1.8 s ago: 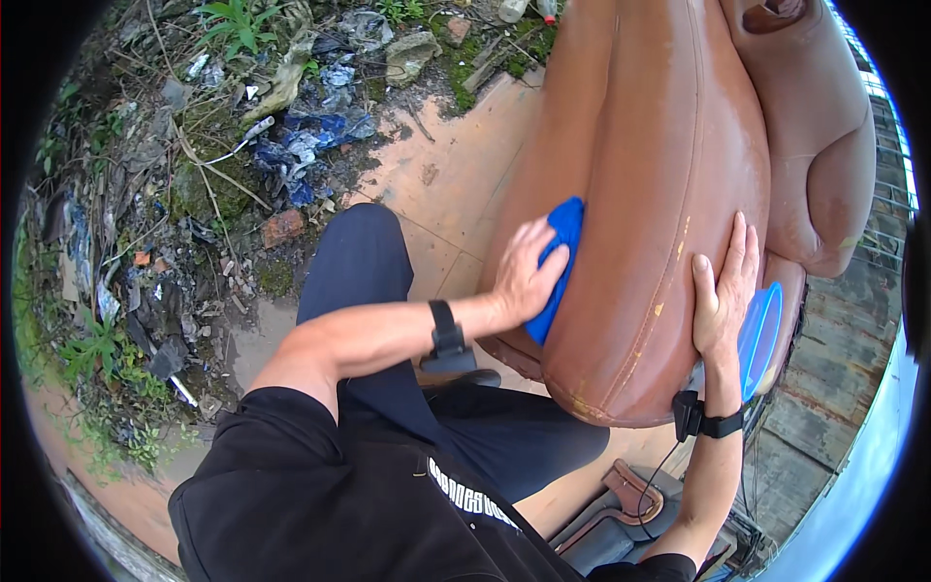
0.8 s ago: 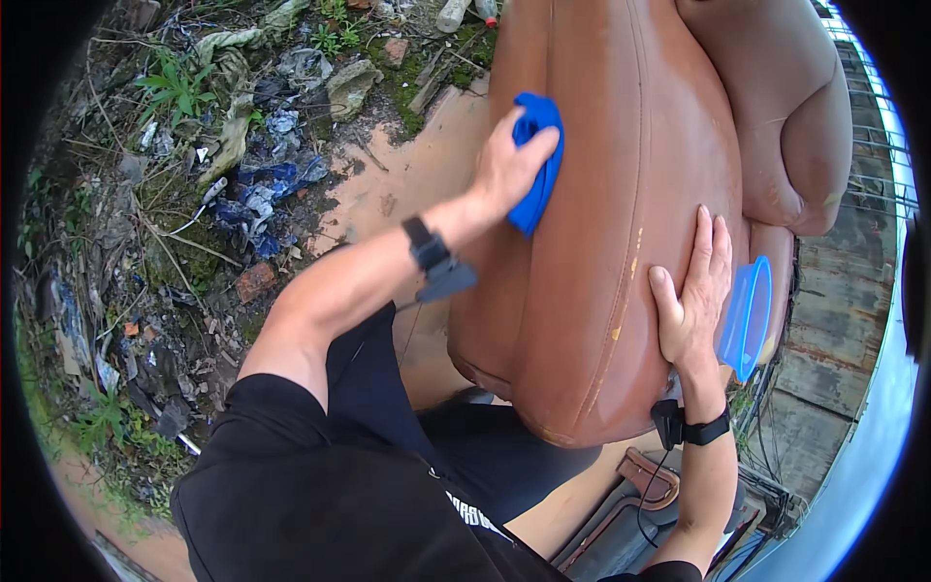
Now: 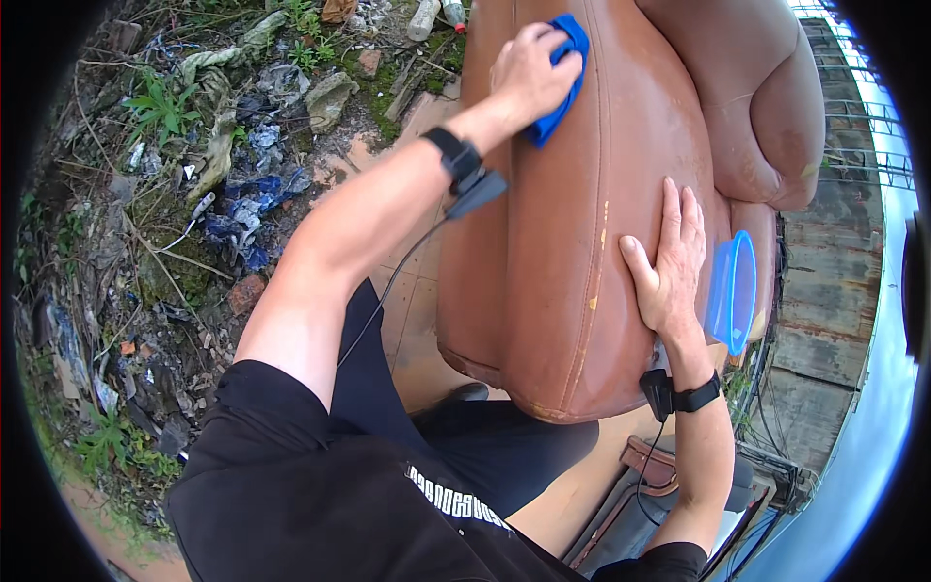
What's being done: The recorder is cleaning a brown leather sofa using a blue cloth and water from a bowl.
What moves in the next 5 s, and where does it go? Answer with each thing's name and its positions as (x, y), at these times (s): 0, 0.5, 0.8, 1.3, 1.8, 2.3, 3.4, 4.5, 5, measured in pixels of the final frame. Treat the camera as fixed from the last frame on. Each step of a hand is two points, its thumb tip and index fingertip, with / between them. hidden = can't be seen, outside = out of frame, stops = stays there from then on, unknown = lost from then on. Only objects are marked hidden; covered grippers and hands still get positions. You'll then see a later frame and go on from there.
blue cloth: (561, 76) (570, 228) (546, 92) (552, 319) (577, 56) (563, 106) (565, 327) (494, 321) (505, 219)
left hand: (577, 62)/(564, 40) (573, 239)/(575, 205) (565, 72)/(540, 49) (544, 352)/(558, 323) (591, 33)/(575, 12) (581, 94)/(561, 64) (558, 370)/(572, 340) (508, 358)/(500, 336) (516, 213)/(506, 190)

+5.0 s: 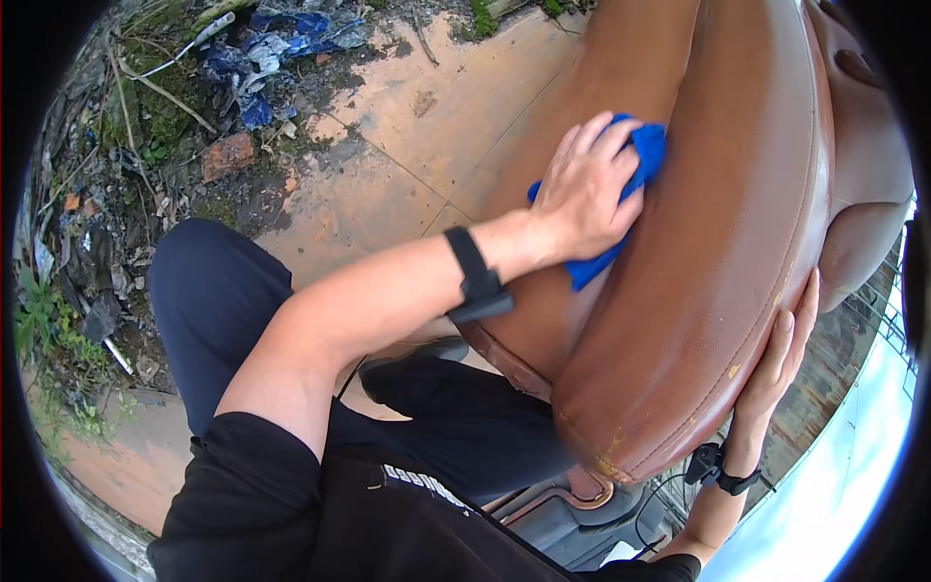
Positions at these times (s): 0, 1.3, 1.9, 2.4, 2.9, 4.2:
blue cloth: (618, 189) (607, 84) (626, 67) (578, 191) (570, 98) (475, 255)
left hand: (638, 189)/(634, 156) (624, 85)/(617, 69) (629, 48)/(610, 27) (577, 228)/(580, 193) (580, 88)/(572, 77) (479, 230)/(470, 227)
right hand: (790, 313)/(815, 273) (798, 331)/(818, 283) (797, 329)/(817, 281) (800, 320)/(817, 276) (803, 324)/(818, 280) (808, 316)/(821, 274)

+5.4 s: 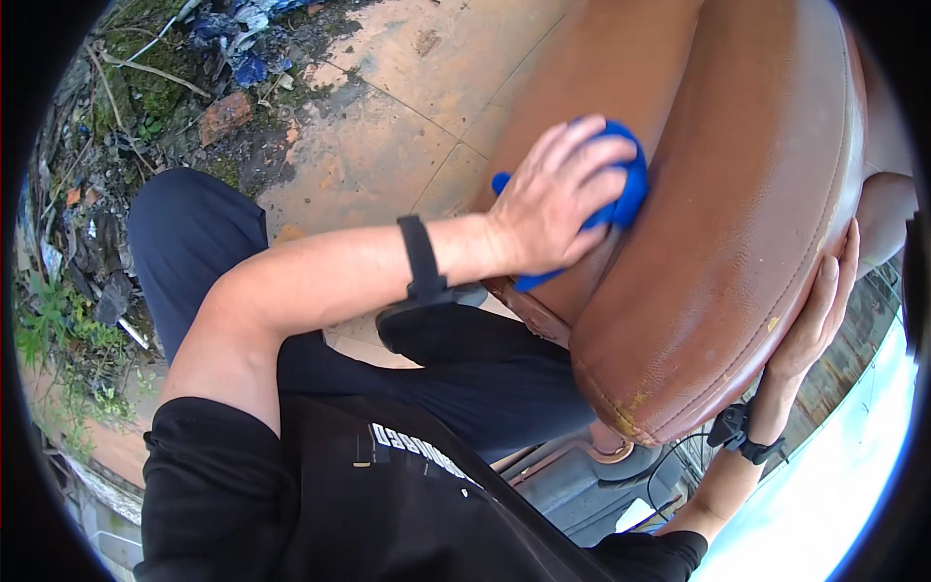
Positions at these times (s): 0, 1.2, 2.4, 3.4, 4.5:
blue cloth: (599, 189) (604, 128) (608, 110) outside (570, 80)
left hand: (601, 217)/(623, 177) (622, 110)/(617, 77) (623, 91)/(615, 67) outside (580, 57)/(557, 45)
right hand: (851, 286)/(856, 233) (808, 239)/(851, 223) (822, 258)/(849, 222) (820, 260)/(852, 226) (810, 235)/(847, 212)

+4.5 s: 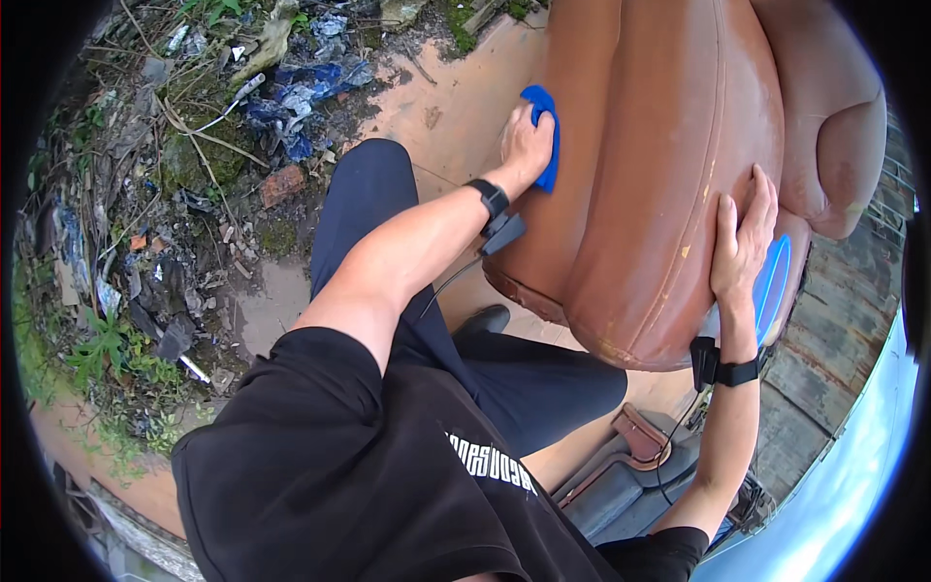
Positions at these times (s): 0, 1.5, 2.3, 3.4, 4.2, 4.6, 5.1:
blue cloth: (543, 135) (695, 123) (710, 355) (677, 355) (700, 358) (680, 366) (697, 342)
left hand: (545, 117)/(530, 109) (713, 115)/(713, 86) (749, 334)/(752, 308) (753, 139)/(764, 120) (754, 132)/(764, 116) stops
right hand: (726, 196)/(760, 166) (706, 190)/(751, 167) (680, 345)/(746, 341) (644, 343)/(691, 363) (692, 336)/(706, 366) (682, 352)/(685, 366) (701, 351)/(702, 354)

